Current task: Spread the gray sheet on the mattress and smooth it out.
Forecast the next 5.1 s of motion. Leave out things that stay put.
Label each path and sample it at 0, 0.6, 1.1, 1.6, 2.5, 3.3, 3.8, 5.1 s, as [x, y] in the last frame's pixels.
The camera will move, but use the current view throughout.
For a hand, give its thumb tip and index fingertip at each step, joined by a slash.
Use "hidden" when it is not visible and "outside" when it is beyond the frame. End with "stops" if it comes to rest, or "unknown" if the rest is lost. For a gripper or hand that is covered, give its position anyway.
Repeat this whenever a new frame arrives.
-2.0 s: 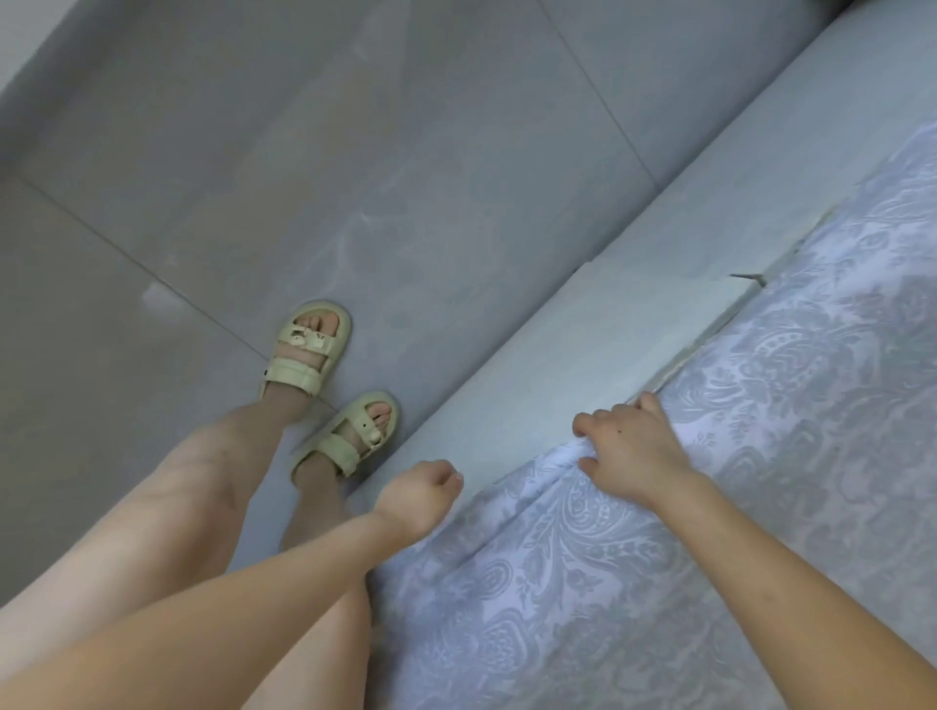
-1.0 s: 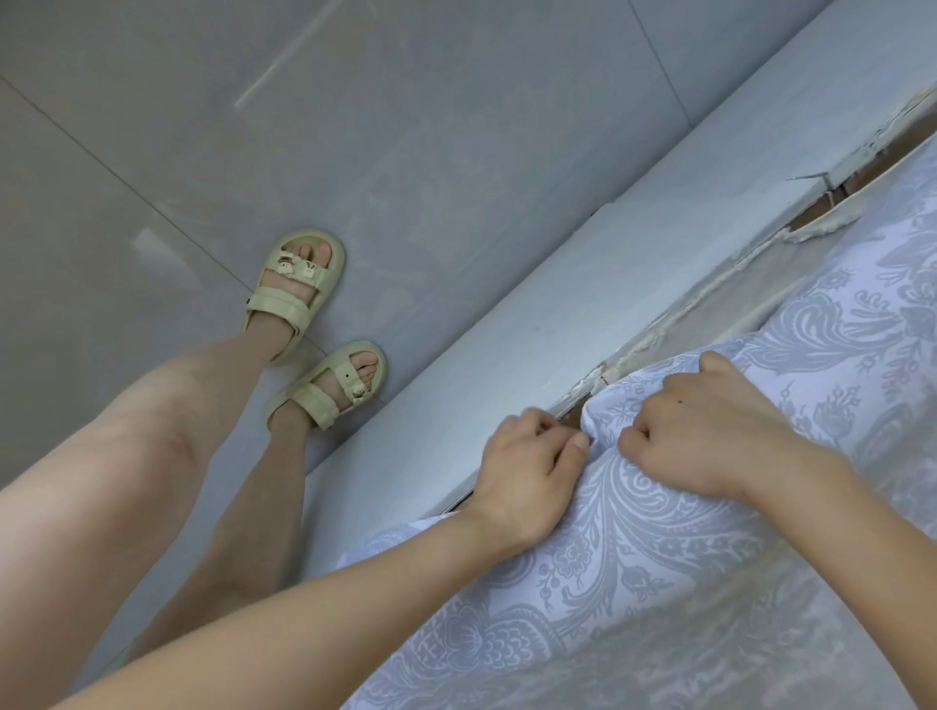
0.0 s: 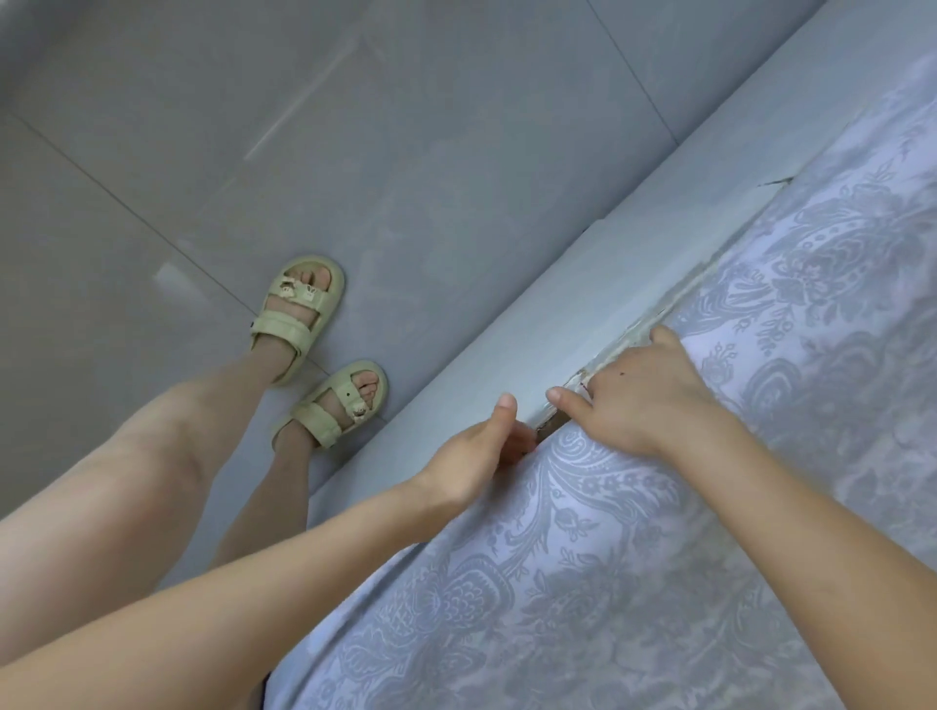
gray floral bed sheet: [674, 527] [629, 599] [478, 644] outside outside outside outside outside
left hand: [512, 384]/[541, 448] [395, 466]/[410, 494] [226, 642]/[247, 641] [341, 677]/[386, 696] [293, 640]/[329, 653] outside outside outside
right hand: [543, 381]/[586, 389] [496, 443]/[532, 459] [338, 557]/[361, 557] [323, 649]/[379, 693] [258, 628]/[305, 643] [143, 709]/outside outside outside

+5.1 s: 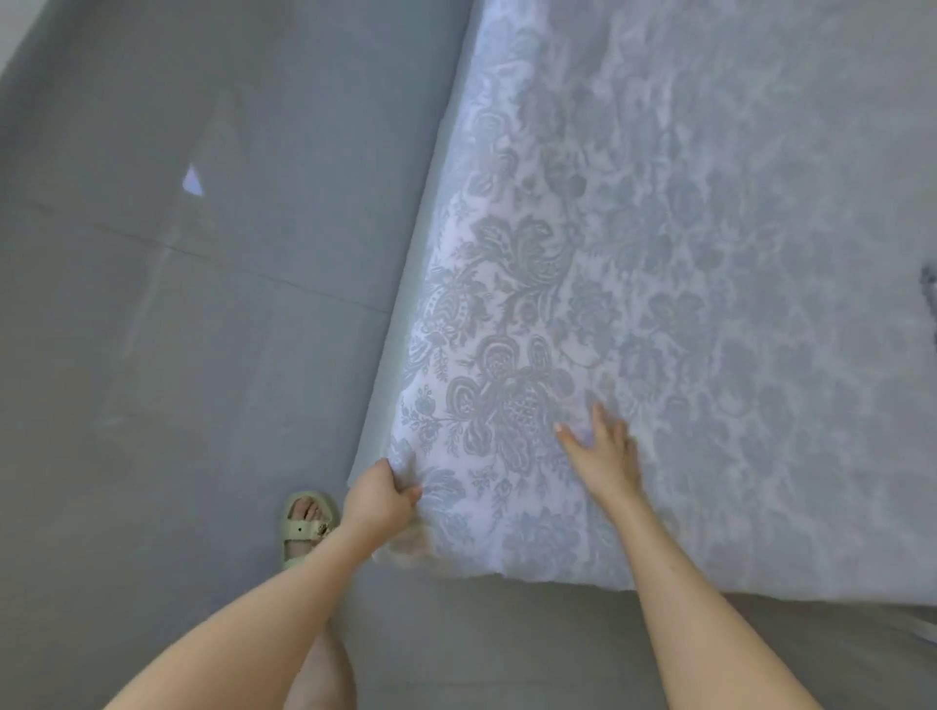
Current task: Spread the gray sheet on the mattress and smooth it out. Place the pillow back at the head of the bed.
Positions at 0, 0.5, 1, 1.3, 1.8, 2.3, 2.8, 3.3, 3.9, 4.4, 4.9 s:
gray floral bed sheet: [674, 293] outside stops
left hand: [416, 484]/[399, 486] [484, 494]/[489, 478] outside outside outside outside outside outside outside outside outside
right hand: [557, 425]/[595, 401] [630, 584]/[632, 531] outside outside outside outside outside outside outside outside outside

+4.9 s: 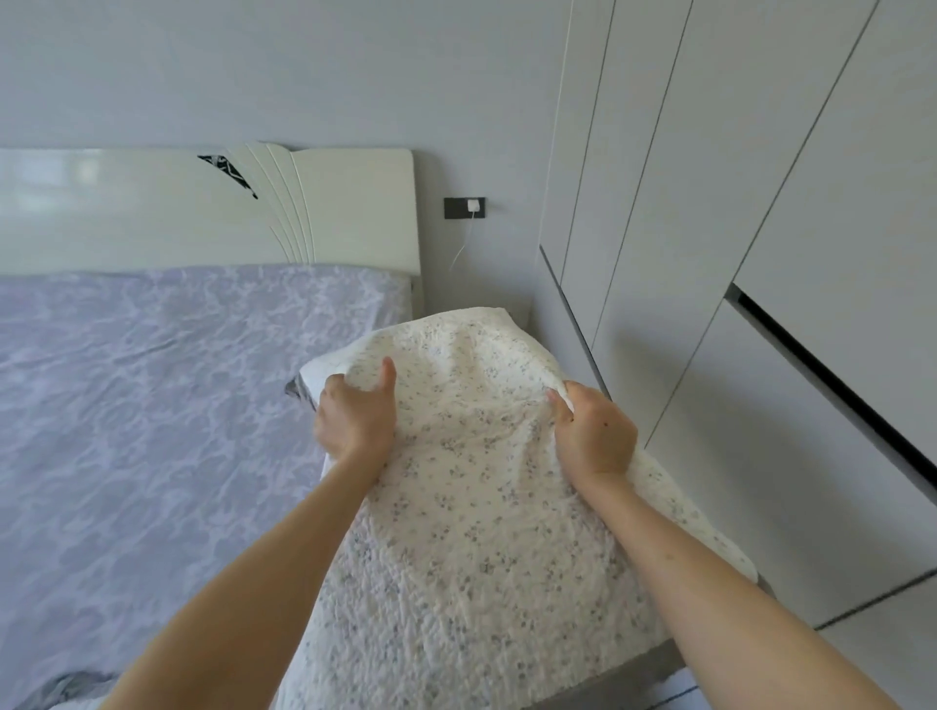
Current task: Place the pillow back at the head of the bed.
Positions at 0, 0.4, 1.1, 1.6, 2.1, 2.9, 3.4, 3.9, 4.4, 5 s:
white floral pillow with gray ruffle: [476, 505] [449, 334] [350, 251] [281, 238] [259, 295] [254, 281] [254, 281] [254, 281] hidden hidden
white floral pillow with gray ruffle: [73, 695] [73, 695] [73, 695] [73, 695] [73, 695] [73, 695] [73, 695] [73, 695] [73, 695] outside
left hand: [385, 354]/[343, 376] [363, 247]/[333, 274] [269, 208]/[257, 233] [221, 224]/[218, 250] [237, 310]/[219, 324] [269, 318]/[248, 334] [259, 343]/[240, 368] [330, 490]/[327, 539] outside outside
right hand: [557, 388]/[567, 412] [483, 252]/[494, 268] [362, 205]/[372, 211] [282, 204]/[287, 221] [287, 274]/[284, 276] [287, 276]/[288, 282] [224, 296]/[226, 302] [266, 430]/[250, 442] outside outside

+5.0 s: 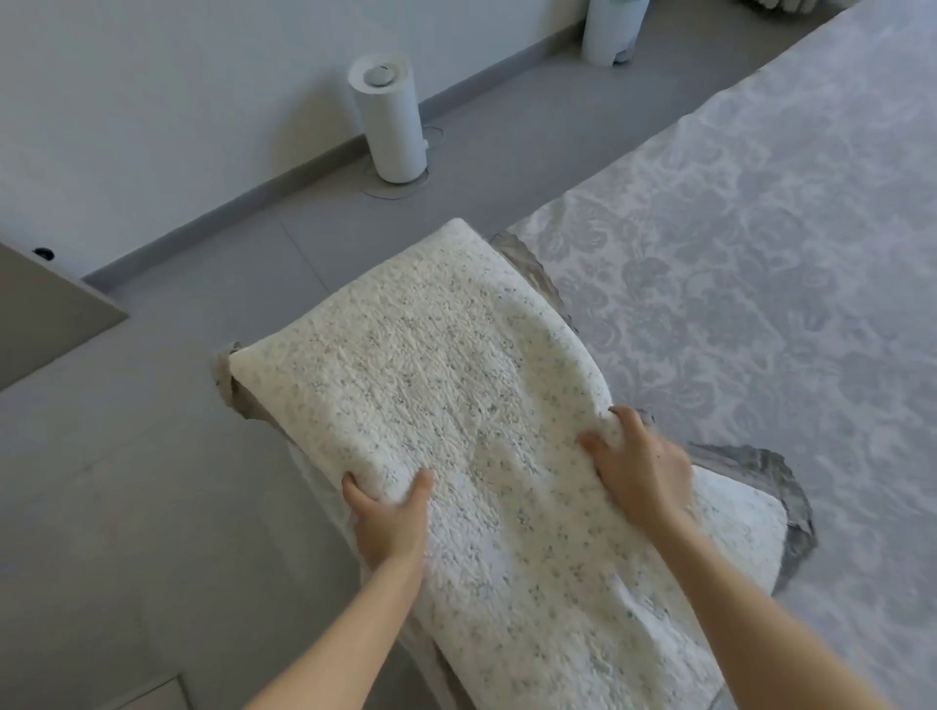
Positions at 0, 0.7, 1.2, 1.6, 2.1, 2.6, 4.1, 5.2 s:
white floral pillow with gray ruffle: [512, 483] [255, 205] outside outside outside outside outside outside
left hand: [430, 464]/[350, 469] outside outside outside outside outside outside unknown
right hand: [583, 424]/[613, 404] [378, 28]/[400, 123] outside outside outside outside outside outside

